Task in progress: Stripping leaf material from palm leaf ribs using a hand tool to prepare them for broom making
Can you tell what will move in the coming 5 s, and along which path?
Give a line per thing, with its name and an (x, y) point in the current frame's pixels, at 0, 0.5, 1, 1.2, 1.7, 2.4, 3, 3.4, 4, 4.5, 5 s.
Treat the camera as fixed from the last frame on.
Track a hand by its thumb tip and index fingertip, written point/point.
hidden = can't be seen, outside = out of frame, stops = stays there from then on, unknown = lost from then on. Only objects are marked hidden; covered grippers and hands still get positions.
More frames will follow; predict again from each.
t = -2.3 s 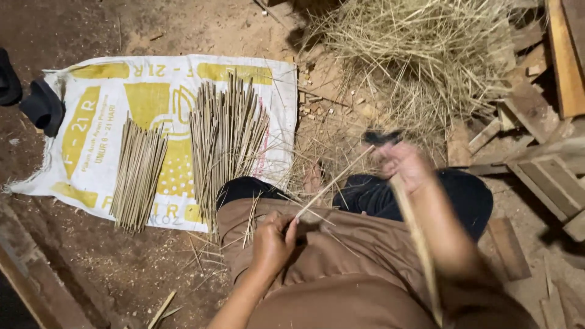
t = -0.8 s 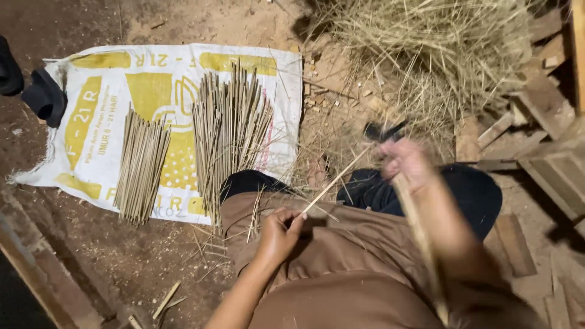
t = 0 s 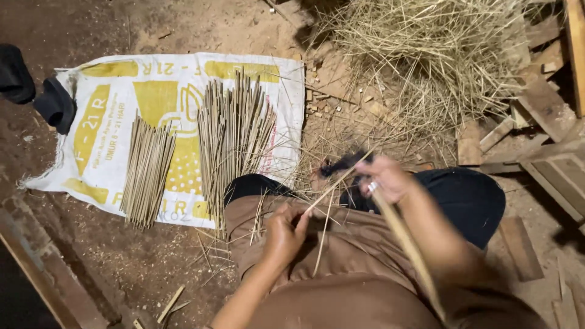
long-handled knife with black-wrapped blade: (391, 218) (393, 214) (389, 215) (372, 225) (375, 220) (388, 205) (392, 216) (392, 222) (411, 208) (414, 206) (388, 219)
thin palm rib stick: (336, 183) (333, 180) (331, 181) (321, 195) (318, 207) (225, 178) (315, 183) (340, 182) stops
left hand: (309, 217)/(307, 215) (302, 215)/(300, 213) (294, 217)/(291, 216) (308, 219)/(303, 210) (314, 216)/(313, 217) (243, 194)/(249, 193) (252, 211)/(270, 196) (301, 221)/(301, 212) (302, 225)/(301, 221) (300, 226)/(301, 220) (306, 224)/(311, 229)
right hand: (355, 163)/(364, 168) (357, 163)/(360, 162) (353, 167)/(355, 164) (338, 179)/(344, 182) (344, 177)/(344, 177) (369, 175)/(363, 170) (366, 169)/(366, 167) (366, 173)/(366, 171) (385, 147)/(391, 149) (396, 146)/(393, 154) (356, 169)/(362, 171)

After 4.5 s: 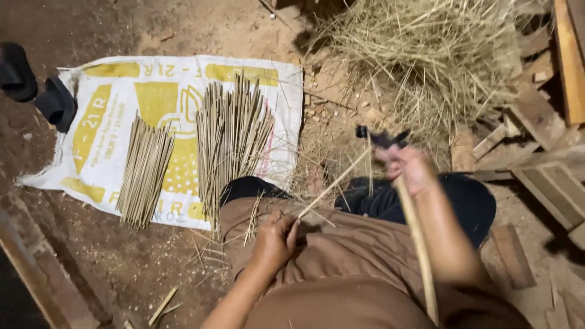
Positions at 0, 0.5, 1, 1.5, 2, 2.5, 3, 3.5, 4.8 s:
long-handled knife with black-wrapped blade: (408, 207) (382, 219) (354, 236) (344, 239) (347, 238) (355, 229) (371, 223) (382, 220) (371, 223)
thin palm rib stick: (334, 184) (334, 183) (332, 180) (330, 185) (330, 180) (327, 183) (327, 186) (326, 190) (307, 205)
left hand: (295, 223)/(296, 218) (301, 222)/(306, 226) (301, 223)/(302, 226) (301, 224)/(303, 222) (301, 224)/(305, 220) (296, 227)/(301, 229) (293, 231)/(304, 217) (295, 231)/(307, 224) (300, 219)/(300, 218)
right hand: (390, 147)/(388, 155) (352, 168)/(357, 171) (318, 197)/(327, 200) (311, 210)/(315, 209) (313, 205)/(323, 205) (325, 194)/(330, 193) (336, 177)/(348, 174) (346, 167)/(358, 166) (341, 179)/(343, 178)

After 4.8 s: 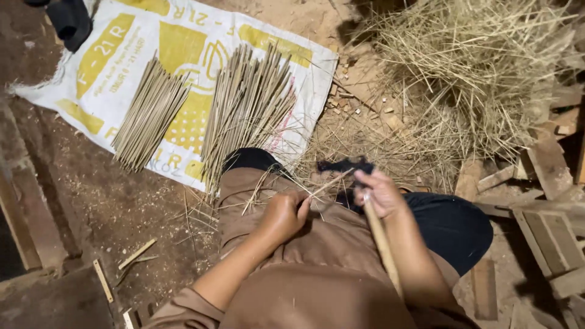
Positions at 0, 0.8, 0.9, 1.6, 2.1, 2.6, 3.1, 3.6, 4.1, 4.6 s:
long-handled knife with black-wrapped blade: (375, 223) (367, 221) (372, 221) (415, 214) (388, 221) (414, 208) (341, 220) (359, 198) (278, 153) (247, 118)
thin palm rib stick: (320, 189) (300, 204) (314, 210) (347, 177) (345, 170) (344, 175) (332, 159) (276, 184) (219, 158) (167, 141)
left hand: (309, 202)/(308, 201) (321, 195)/(321, 195) (324, 207)/(328, 203) (297, 215)/(300, 213) (294, 207)/(294, 204) (295, 210)/(299, 212) (297, 192)/(296, 190) (234, 219)/(237, 217) (189, 199)/(191, 189) (152, 170)/(152, 171)
right hand: (357, 173)/(358, 173) (385, 152)/(344, 167) (358, 166)/(351, 165) (398, 150)/(400, 151) (362, 160)/(365, 160) (395, 140)/(395, 142) (310, 181)/(310, 178) (333, 150)/(336, 151) (242, 121)/(244, 120) (212, 88)/(214, 89)

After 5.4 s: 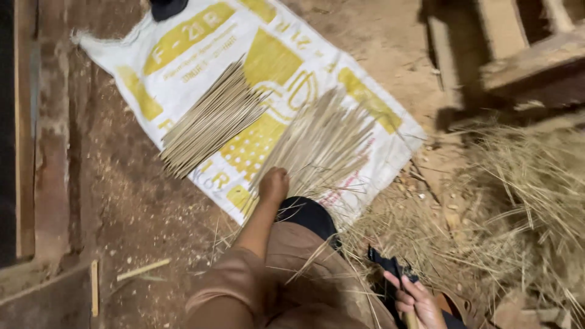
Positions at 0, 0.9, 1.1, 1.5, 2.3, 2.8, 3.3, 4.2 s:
long-handled knife with black-wrapped blade: (404, 303) outside outside outside outside outside outside outside
thin palm rib stick: hidden (468, 304) (475, 306) (459, 326) (457, 311) (456, 309) (450, 307) (460, 327)
left hand: (286, 176)/(287, 176) (405, 313)/(405, 306) (415, 322)/(411, 315) outside outside/(398, 323) outside/(400, 328) (393, 328)/outside outside
right hand: (405, 278)/(408, 285) (489, 317)/(486, 315) (473, 318)/(466, 320) (501, 309)/(500, 312) (438, 314)/(444, 324) (463, 310)/(463, 316) (492, 317)/(490, 315) (526, 314)/(526, 318)

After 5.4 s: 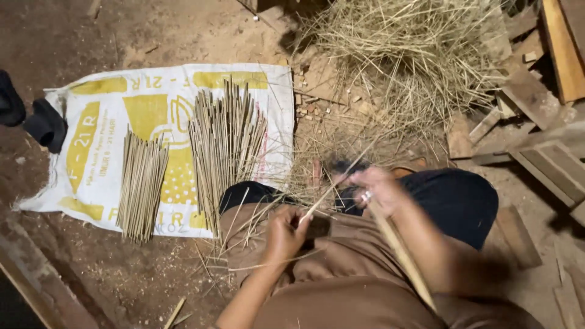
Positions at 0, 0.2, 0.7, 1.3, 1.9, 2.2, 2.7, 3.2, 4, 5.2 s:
long-handled knife with black-wrapped blade: (384, 225) (372, 237) (366, 232) (400, 214) (400, 213) (358, 226) (405, 198) (389, 208) (365, 226) (378, 226)
thin palm rib stick: (340, 179) (342, 180) (339, 179) (336, 183) (333, 181) (312, 202) (306, 215) (242, 199) (285, 216) (329, 180)
left hand: (310, 219)/(304, 220) (308, 219)/(301, 220) (305, 218)/(300, 220) (293, 221)/(291, 223) (290, 216)/(287, 220) (312, 211)/(309, 210) (298, 210)/(302, 216) (251, 211)/(254, 211) (292, 211)/(300, 195) (291, 223)/(293, 219)
right hand: (352, 174)/(357, 176) (330, 192)/(336, 191) (328, 192)/(336, 189) (363, 162)/(372, 162) (366, 161)/(370, 161) (323, 190)/(331, 191) (388, 154)/(377, 143) (369, 171)/(361, 165) (333, 181)/(332, 178) (344, 179)/(344, 183)

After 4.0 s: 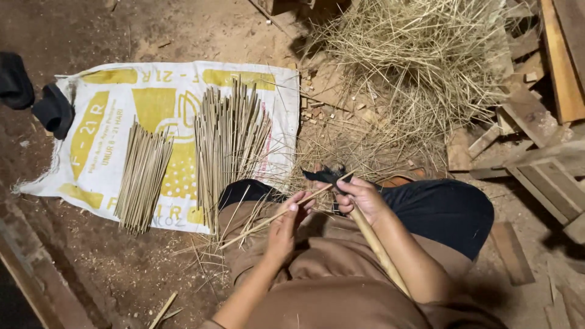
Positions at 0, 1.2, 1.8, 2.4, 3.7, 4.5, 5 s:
long-handled knife with black-wrapped blade: (365, 227) (377, 227) (361, 231) (375, 227) (408, 192) (378, 227) (387, 222)
thin palm rib stick: (286, 211) (331, 180) (335, 179) (329, 180) (325, 187) (325, 190) (324, 193)
left hand: (294, 206)/(302, 192) (292, 219)/(294, 215) (300, 220)/(300, 214) (294, 224)/(297, 222) (286, 231)/(293, 225) (290, 229)/(300, 223) (278, 233)/(283, 228)
right hand: (335, 180)/(335, 178) (346, 180)/(346, 184) (330, 193)/(335, 193) (338, 175)/(345, 173) (395, 136)/(390, 133) (342, 176)/(350, 177) (354, 173)/(358, 174)

